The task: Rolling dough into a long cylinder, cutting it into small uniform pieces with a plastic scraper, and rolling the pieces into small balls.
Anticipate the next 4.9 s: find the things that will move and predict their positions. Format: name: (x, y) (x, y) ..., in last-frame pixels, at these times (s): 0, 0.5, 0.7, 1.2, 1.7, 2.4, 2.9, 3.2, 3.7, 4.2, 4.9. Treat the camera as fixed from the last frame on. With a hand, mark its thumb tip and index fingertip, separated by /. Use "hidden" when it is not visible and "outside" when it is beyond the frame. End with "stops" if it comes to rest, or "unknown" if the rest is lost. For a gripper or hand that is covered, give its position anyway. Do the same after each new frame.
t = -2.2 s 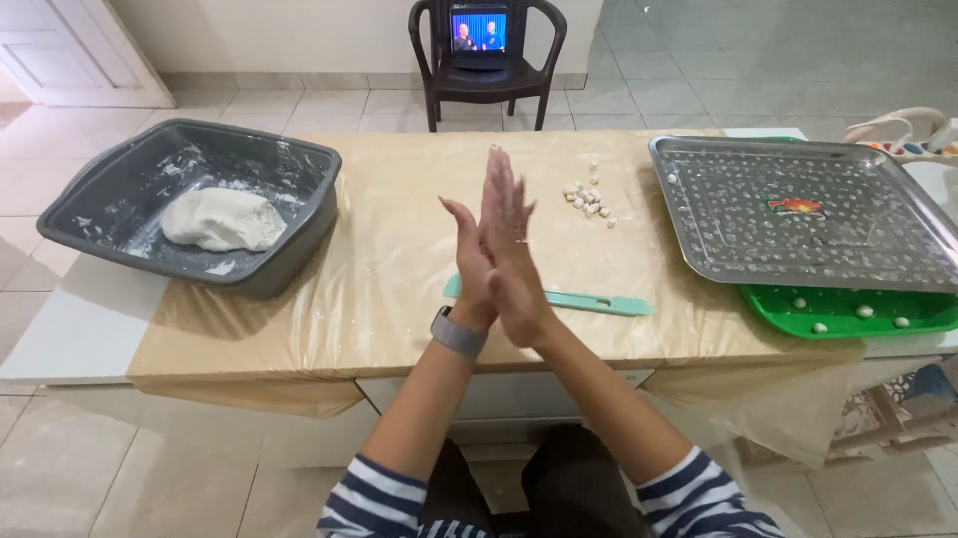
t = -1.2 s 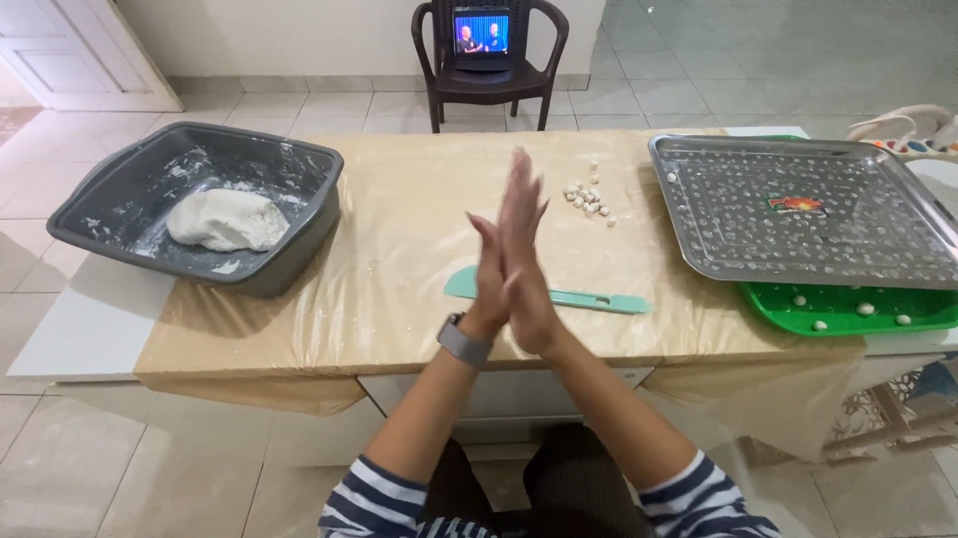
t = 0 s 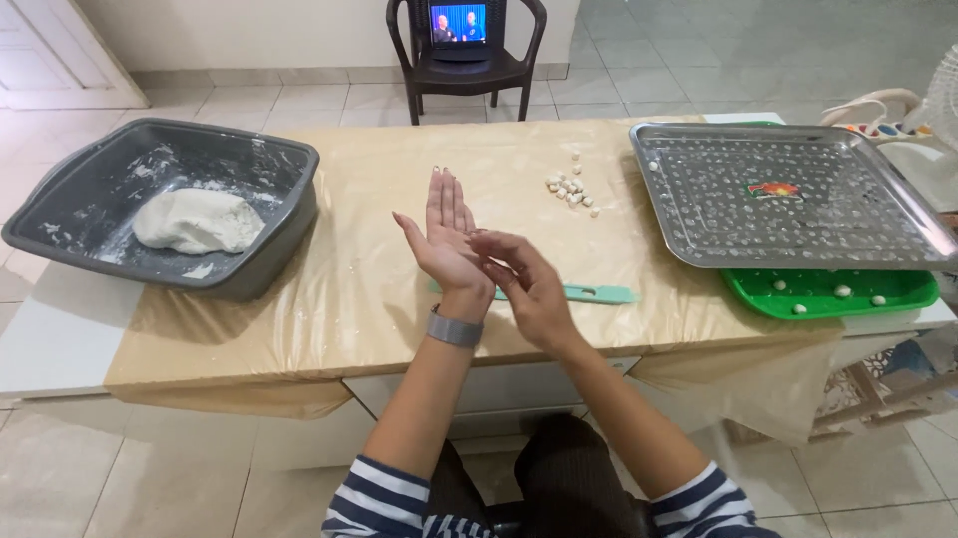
small white dough ball: hidden (661, 168) (662, 174) (667, 190) stops
left hand: (391, 218)/(433, 174) (399, 192)/(433, 176) (431, 195)/(451, 187) (487, 211)/(472, 193) (466, 184)/(496, 175) (417, 233)/(433, 165) (432, 194)/(497, 188) (429, 203)/(476, 181) (445, 247)/(458, 179) (505, 224)/(521, 211) (510, 192)/(534, 212)
right hand: (489, 267)/(480, 235) (660, 173)/(661, 158) (658, 172)/(659, 165) (593, 216)/(594, 196) (489, 242)/(487, 227) (447, 214)/(456, 173) (459, 215)/(472, 157) (460, 196)/(476, 130) (454, 210)/(474, 145) (505, 161)/(512, 109) (575, 210)/(574, 200)

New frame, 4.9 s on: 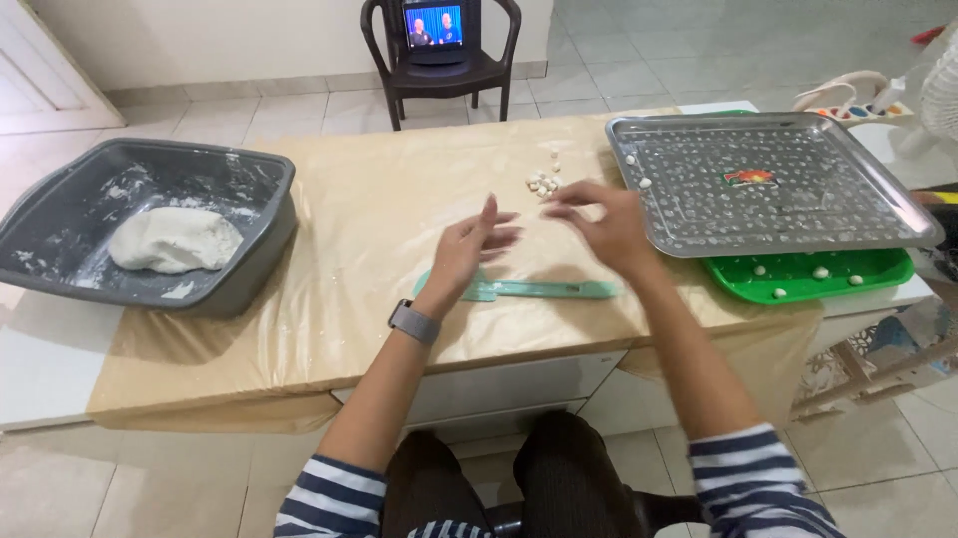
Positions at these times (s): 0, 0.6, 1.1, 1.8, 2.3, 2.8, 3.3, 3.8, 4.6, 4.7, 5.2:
small white dough ball: (548, 205) (672, 208) stops
small white dough ball: hidden (572, 200) (550, 202) hidden hidden hidden hidden hidden hidden hidden hidden
left hand: (485, 195)/(512, 213) (442, 206)/(434, 217) (462, 209)/(451, 185) (454, 190)/(474, 137) (486, 234)/(485, 150) (440, 217)/(455, 138) (422, 219)/(455, 153) (434, 223)/(471, 171) (438, 216)/(475, 152) (422, 233)/(461, 169) (521, 253)/(522, 231)
right hand: (551, 209)/(550, 200) (575, 201)/(579, 194) (543, 208)/(552, 200) (490, 203)/(480, 154) (537, 188)/(496, 142) (522, 183)/(494, 127) (454, 237)/(478, 155) (489, 217)/(506, 145) (502, 207)/(510, 145) (497, 220)/(504, 156) (554, 176)/(541, 133)

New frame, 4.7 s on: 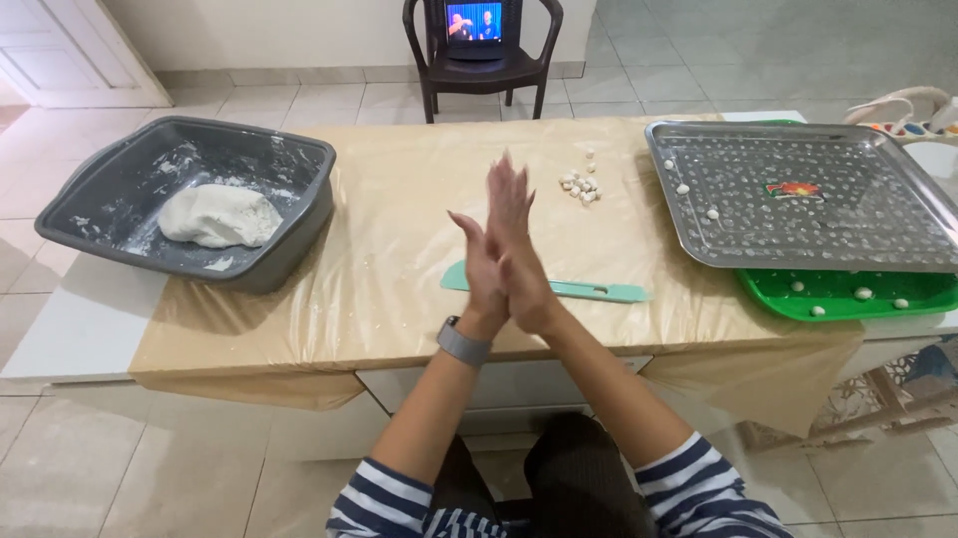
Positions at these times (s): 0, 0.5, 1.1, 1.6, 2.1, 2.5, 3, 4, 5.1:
small white dough ball: hidden hidden (587, 232) (650, 232) (701, 232) stops
small white dough ball: hidden hidden hidden hidden (594, 197) (514, 218) hidden hidden hidden
left hand: (459, 222)/(500, 162) (553, 250)/(554, 229) (556, 210)/(565, 219) (495, 208)/(477, 182) (480, 219)/(474, 199) (510, 185)/(516, 181) (479, 197)/(517, 165) (470, 221)/(538, 208) (470, 239)/(502, 157)
right hand: (533, 214)/(544, 151) (594, 174)/(582, 130) (590, 233)/(591, 217) (657, 196)/(658, 180) (598, 200)/(604, 193) (521, 228)/(526, 219) (465, 243)/(471, 178) (457, 231)/(472, 159) (532, 237)/(529, 160)

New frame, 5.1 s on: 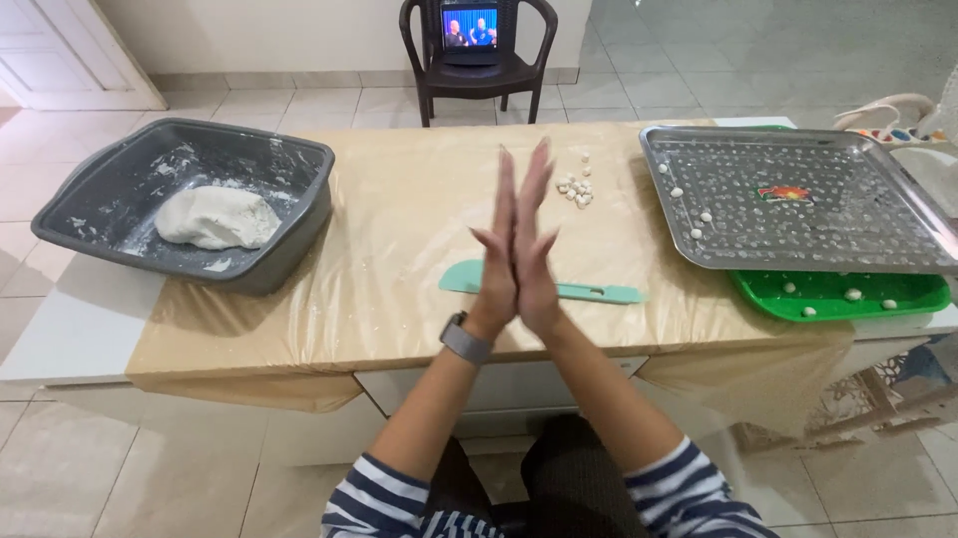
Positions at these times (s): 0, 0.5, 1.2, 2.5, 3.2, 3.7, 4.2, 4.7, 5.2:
left hand: (473, 240)/(504, 161) (478, 247)/(507, 152) (547, 257)/(555, 232) (412, 215)/(399, 204) (407, 221)/(402, 212) (412, 221)/(406, 212) (414, 222)/(407, 214) stops
right hand: (533, 239)/(530, 164) (567, 212)/(549, 148) (567, 190)/(572, 127) (689, 197)/(687, 188) (590, 189)/(591, 184) (520, 210)/(518, 184) (489, 212)/(490, 176) (479, 215)/(476, 181) (492, 215)/(489, 177)

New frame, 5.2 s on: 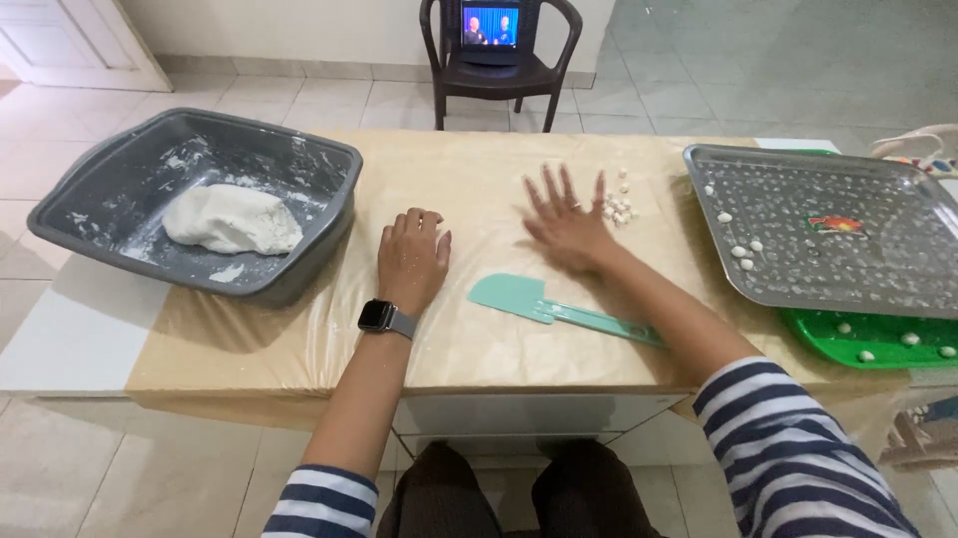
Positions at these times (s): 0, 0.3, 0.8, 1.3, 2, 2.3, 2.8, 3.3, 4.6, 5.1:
small white dough ball: hidden hidden hidden (584, 260) (564, 257) (570, 272) (597, 244) (601, 231) (588, 226) (576, 230)
right hand: (525, 230)/(521, 188) (543, 252)/(542, 208) (547, 245)/(545, 206) (558, 201)/(554, 182) (580, 271)/(560, 263) (583, 270)/(567, 270) (603, 246)/(596, 231) (608, 231)/(597, 219) (592, 220)/(587, 217) (585, 223)/(577, 221)

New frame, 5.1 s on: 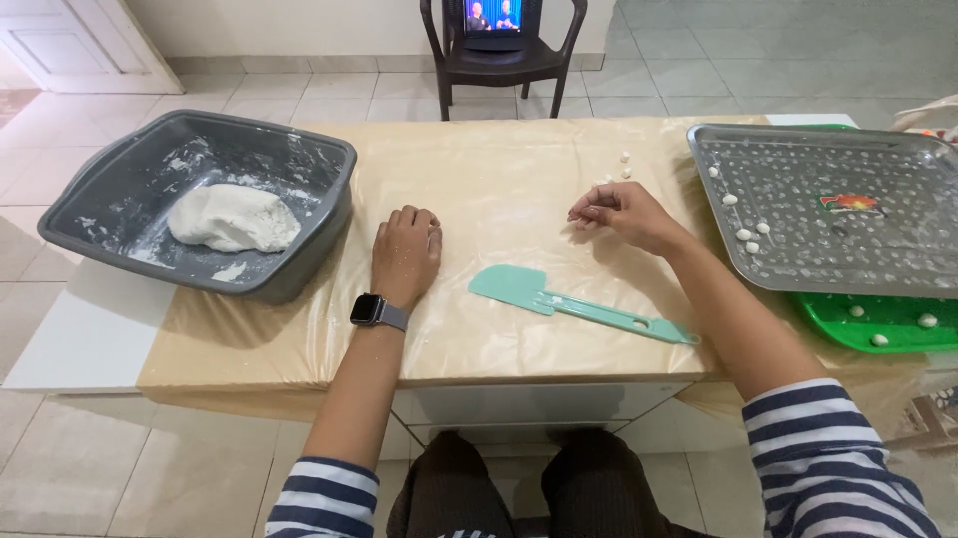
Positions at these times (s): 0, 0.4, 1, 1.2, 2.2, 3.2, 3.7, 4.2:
small white dough ball: (573, 218) (580, 214) (586, 215) (579, 215) (584, 215) (578, 212) (577, 212) (639, 190)
right hand: (583, 211)/(574, 210) (584, 208)/(580, 207) (580, 220)/(575, 217) (585, 220)/(578, 210) (585, 211)/(579, 212) (579, 218)/(569, 212) (583, 215)/(574, 208) (643, 200)/(645, 173)

